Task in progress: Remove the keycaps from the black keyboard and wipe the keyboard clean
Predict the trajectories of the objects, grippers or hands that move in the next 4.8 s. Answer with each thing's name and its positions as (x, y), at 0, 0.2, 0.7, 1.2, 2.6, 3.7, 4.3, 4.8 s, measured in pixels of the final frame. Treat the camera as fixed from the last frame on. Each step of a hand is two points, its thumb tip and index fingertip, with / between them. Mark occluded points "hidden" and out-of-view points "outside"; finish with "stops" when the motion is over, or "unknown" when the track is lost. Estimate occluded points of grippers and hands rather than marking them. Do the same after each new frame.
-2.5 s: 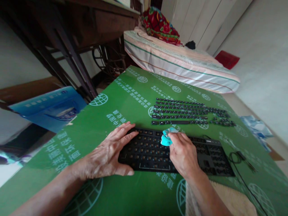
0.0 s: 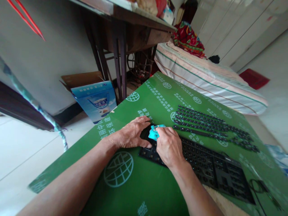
teal and white cleaning wipe: (155, 133) (158, 133) (167, 134) (183, 140) (180, 138) (187, 139) (192, 141) (195, 141)
left hand: (151, 147)/(152, 124) (152, 146)/(152, 124) (150, 143)/(154, 122) (150, 142)/(154, 123) (157, 131)/(156, 123) (157, 128)/(157, 121) (155, 127)/(155, 121) (153, 126)/(152, 119)
right hand: (161, 135)/(155, 134) (162, 135)/(158, 134) (169, 138)/(165, 135) (190, 143)/(182, 138) (183, 142)/(178, 141) (188, 145)/(183, 143) (193, 147)/(188, 143) (196, 146)/(191, 144)

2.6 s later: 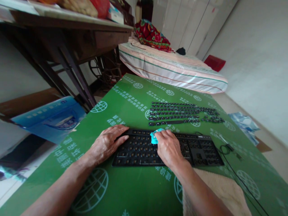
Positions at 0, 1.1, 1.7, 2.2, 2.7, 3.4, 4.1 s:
teal and white cleaning wipe: (156, 136) (163, 135) (168, 135) (171, 134) (178, 135) (181, 136) (188, 136)
right hand: (160, 139)/(156, 139) (164, 140)/(160, 139) (169, 140)/(166, 137) (172, 139)/(169, 137) (180, 140)/(177, 140) (183, 140)/(180, 140) (190, 140)/(186, 138)

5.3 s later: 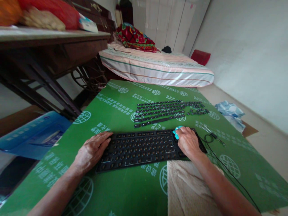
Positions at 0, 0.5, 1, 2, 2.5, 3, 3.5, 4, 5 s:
teal and white cleaning wipe: (177, 133) (177, 133) (173, 134) (176, 138) (177, 141) (178, 145) (180, 150) (178, 150) (166, 155)
right hand: (179, 135)/(176, 134) (181, 137)/(176, 136) (177, 139)/(172, 140) (180, 145)/(176, 146) (180, 147)/(176, 147) (183, 152)/(179, 155) (184, 157)/(180, 159) (186, 160)/(175, 158) (166, 160)/(164, 161)

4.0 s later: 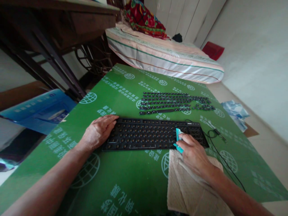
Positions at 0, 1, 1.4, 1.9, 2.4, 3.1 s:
teal and white cleaning wipe: (180, 140) (168, 143) (152, 145) (158, 146) (160, 144) (160, 146)
right hand: (186, 150)/(176, 147) (168, 148)/(165, 149) (153, 150)/(148, 148) (161, 154)/(154, 148) (168, 140)/(165, 132) (165, 146)/(160, 141)

